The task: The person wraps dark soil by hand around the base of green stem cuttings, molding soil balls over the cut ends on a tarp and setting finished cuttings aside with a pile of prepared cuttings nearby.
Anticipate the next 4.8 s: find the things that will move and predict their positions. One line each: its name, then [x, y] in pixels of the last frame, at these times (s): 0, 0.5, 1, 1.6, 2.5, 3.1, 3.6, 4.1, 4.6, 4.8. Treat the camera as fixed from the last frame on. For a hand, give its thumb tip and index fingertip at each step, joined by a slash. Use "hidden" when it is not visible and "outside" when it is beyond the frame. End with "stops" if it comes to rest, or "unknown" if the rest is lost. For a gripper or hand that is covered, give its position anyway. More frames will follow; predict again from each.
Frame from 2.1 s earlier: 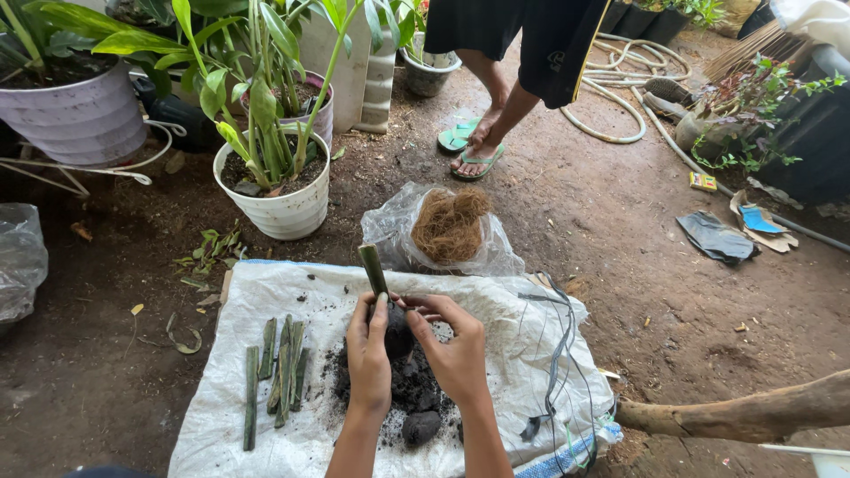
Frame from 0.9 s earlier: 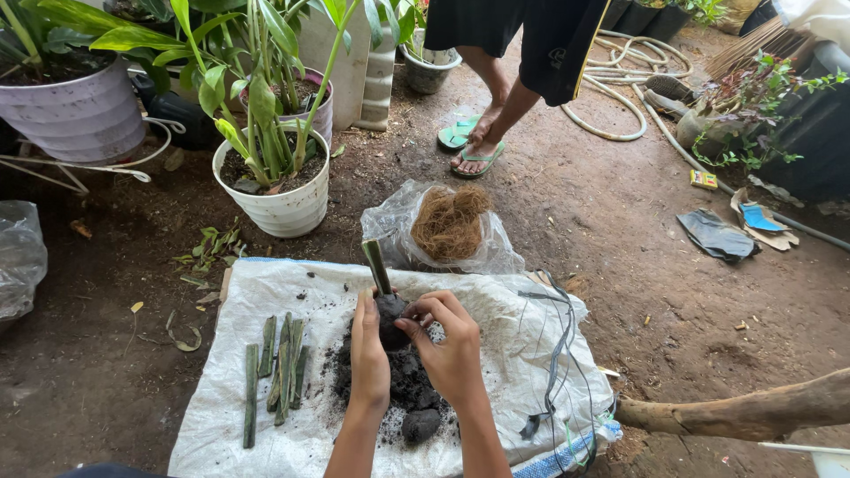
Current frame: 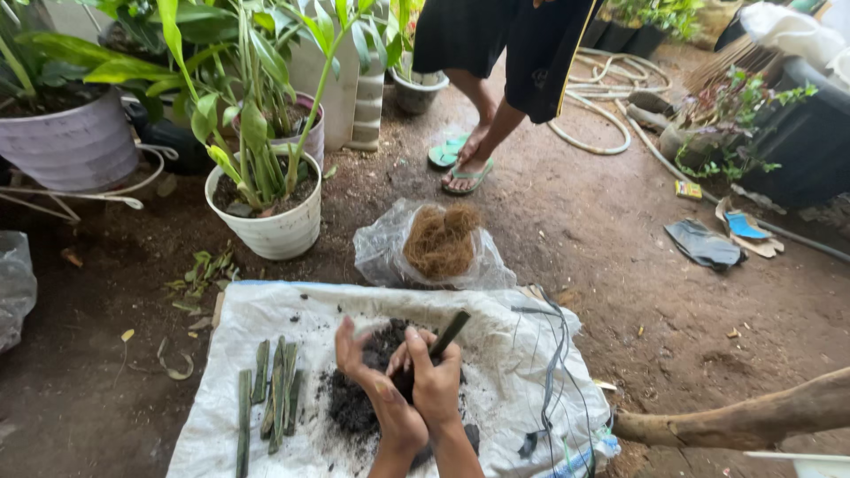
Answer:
green stem cutting with soil ball: [420, 368] [400, 360] [403, 381] [394, 367] [396, 396] [397, 401] [405, 393] [425, 389] [427, 396] [423, 383]
left hand: [381, 380]/[359, 327] [336, 341]/[390, 312] [363, 341]/[377, 316] [345, 328]/[394, 307] [372, 346]/[407, 325] [377, 347]/[408, 323] [357, 349]/[398, 335] [374, 335]/[430, 316] [362, 352]/[419, 332] [375, 356]/[428, 338]
right hand: [413, 333]/[408, 362] [379, 357]/[383, 356] [392, 341]/[376, 382] [398, 334]/[384, 338] [385, 366]/[370, 393] [388, 369]/[372, 397] [407, 350]/[391, 391] [414, 374]/[405, 389] [422, 367]/[423, 413] [426, 337]/[419, 371]

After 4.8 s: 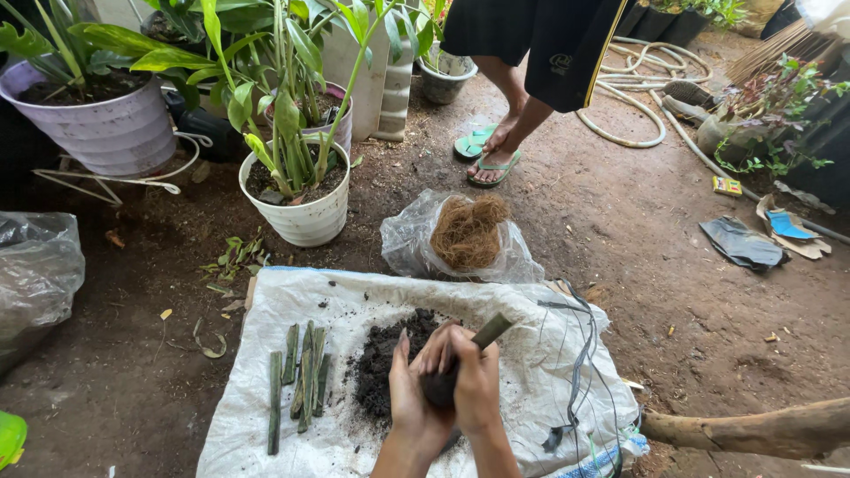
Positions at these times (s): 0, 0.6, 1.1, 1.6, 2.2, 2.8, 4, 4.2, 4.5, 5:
green stem cutting with soil ball: [449, 373] [440, 382] [438, 353] [465, 353] [463, 345] [411, 321] [362, 333] [383, 332] [398, 309] [408, 312]
small dark soil clump: hidden hidden hidden hidden hidden hidden [458, 370] [459, 344] [455, 297] [469, 288]
left hand: [401, 344]/[454, 329] [396, 345]/[438, 323] [395, 319]/[443, 302] [419, 313]/[458, 304] [427, 308]/[466, 301] [428, 321]/[432, 313] [358, 312]/[371, 322] [387, 310]/[398, 320] [408, 289]/[418, 297] [417, 288]/[425, 295]
right hand: [454, 328]/[446, 361] [419, 357]/[433, 391] [435, 341]/[431, 343] [464, 312]/[461, 354] [464, 345]/[452, 325] [438, 307]/[434, 285] [445, 373]/[463, 366] [444, 342]/[454, 338] [452, 301]/[450, 290] [471, 286]/[463, 279]

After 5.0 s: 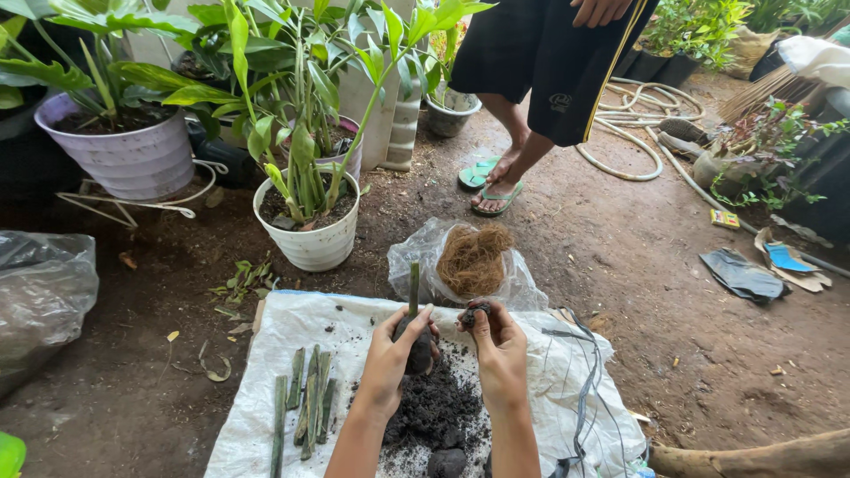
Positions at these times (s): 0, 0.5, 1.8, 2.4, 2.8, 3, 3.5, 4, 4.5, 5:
green stem cutting with soil ball: [414, 337] [427, 345] [418, 352] stops
small dark soil clump: [474, 315] [468, 324] [440, 336] [441, 338] [443, 342] [443, 341] [440, 341] [429, 343] stops
left hand: [424, 314]/[431, 320] [455, 345]/[448, 332] [431, 336]/[439, 337] [431, 336]/[437, 342] [436, 338]/[439, 343] [432, 336]/[437, 343] [428, 337]/[435, 342] [416, 334]/[428, 339] [406, 330]/[422, 335] [409, 332]/[427, 334]
right hand: [476, 312]/[469, 305] [475, 320]/[465, 315] [453, 336]/[457, 322] [470, 328]/[464, 313] [453, 335]/[460, 325] [474, 324]/[476, 317] [454, 332]/[453, 332] [475, 324]/[470, 327] [448, 343]/[460, 320] [441, 345]/[444, 330]

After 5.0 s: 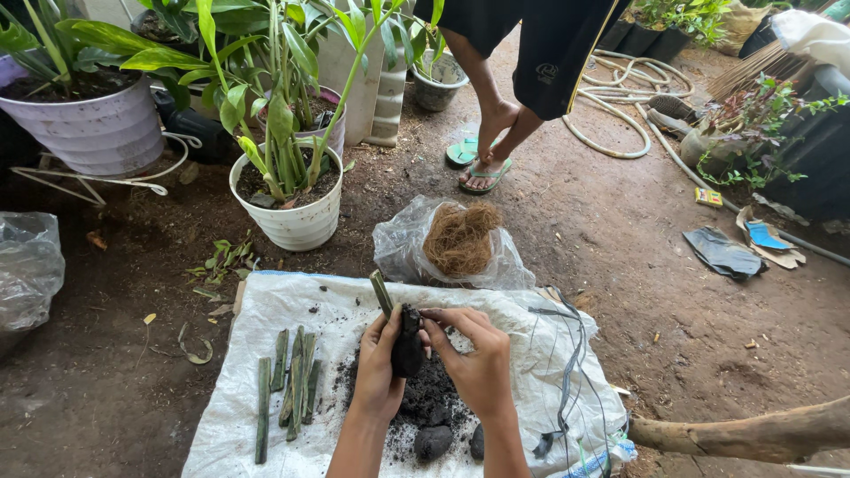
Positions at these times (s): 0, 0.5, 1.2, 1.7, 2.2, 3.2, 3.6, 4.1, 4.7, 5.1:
small dark soil clump: [412, 319] [412, 319] [413, 319] [413, 319] [411, 317] [429, 313] [460, 310] [456, 313] [447, 311] [457, 314]
left hand: [395, 313]/[413, 314] [396, 313]/[412, 316] [395, 314]/[414, 313] [397, 313]/[412, 314] [394, 311]/[408, 312] [417, 319]/[425, 316] [414, 308]/[422, 316] [409, 308]/[417, 315] stops
right hand: [428, 326]/[431, 311] [436, 323]/[438, 316] [427, 325]/[430, 310] [434, 320]/[438, 312] [426, 323]/[430, 313] [427, 317]/[425, 297] [464, 304]/[453, 300] [480, 301]/[451, 307] [463, 305]/[442, 302] [470, 302]/[450, 306]

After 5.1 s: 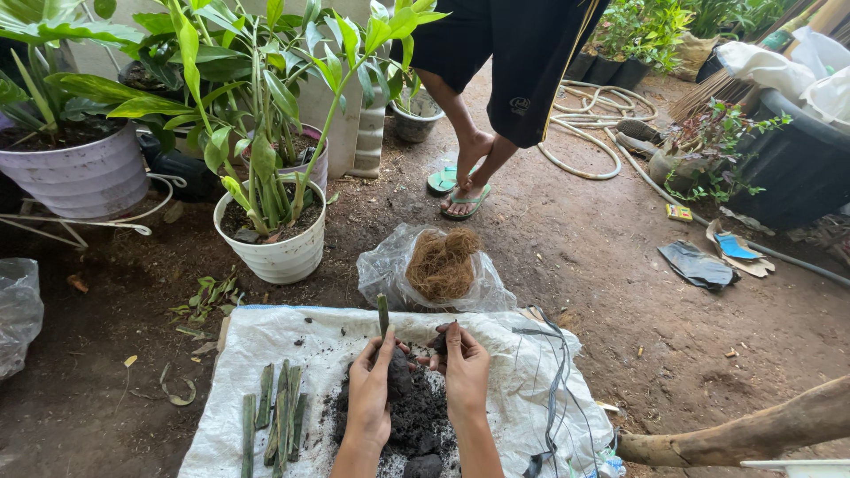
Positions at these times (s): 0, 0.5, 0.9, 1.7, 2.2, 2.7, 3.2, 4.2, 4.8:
green stem cutting with soil ball: [393, 361] [393, 361] [394, 361] [406, 360] [403, 345] [399, 345] [387, 337] [398, 342] [403, 339]
left hand: [388, 336]/[397, 343] [388, 334]/[397, 345] [388, 334]/[398, 343] [408, 343]/[415, 338] [378, 334]/[408, 329] [378, 340]/[403, 332] [359, 336]/[392, 328] [385, 341]/[397, 335] [382, 340]/[407, 329]
right hand: [454, 325]/[435, 331] [451, 326]/[440, 321] [460, 325]/[445, 319] [445, 332]/[437, 324] [431, 343]/[434, 317] [429, 343]/[427, 328] [390, 368]/[396, 326] [399, 353]/[401, 318] [430, 340]/[409, 315]

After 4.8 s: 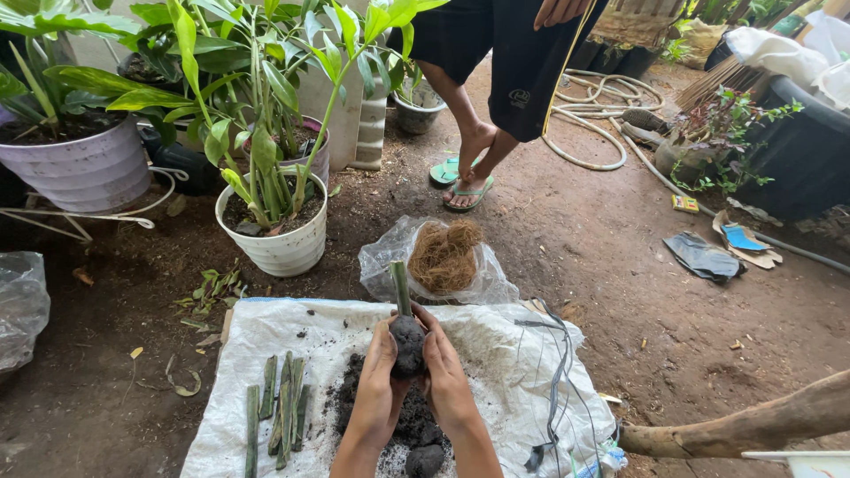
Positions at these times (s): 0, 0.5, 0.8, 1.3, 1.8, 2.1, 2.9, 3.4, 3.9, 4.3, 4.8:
green stem cutting with soil ball: [405, 331] [406, 333] [410, 332] [419, 335] [426, 338] [419, 340] [410, 338] [411, 334] [409, 333] [405, 333] [402, 334]
left hand: [384, 332]/[409, 321] [386, 333]/[406, 318] [419, 347]/[416, 325] [423, 348]/[425, 328] [416, 341]/[428, 328] [407, 337]/[420, 334] [388, 334]/[407, 321] [401, 336]/[411, 321] [393, 337]/[403, 323] stops
right hand: [431, 332]/[411, 307] [420, 335]/[414, 308] [434, 331]/[418, 313] [431, 332]/[421, 318] [429, 333]/[421, 321] [423, 337]/[417, 325] [399, 359]/[408, 318] [403, 358]/[413, 313] [400, 355]/[413, 316] [406, 345]/[408, 315] [423, 336]/[412, 316]

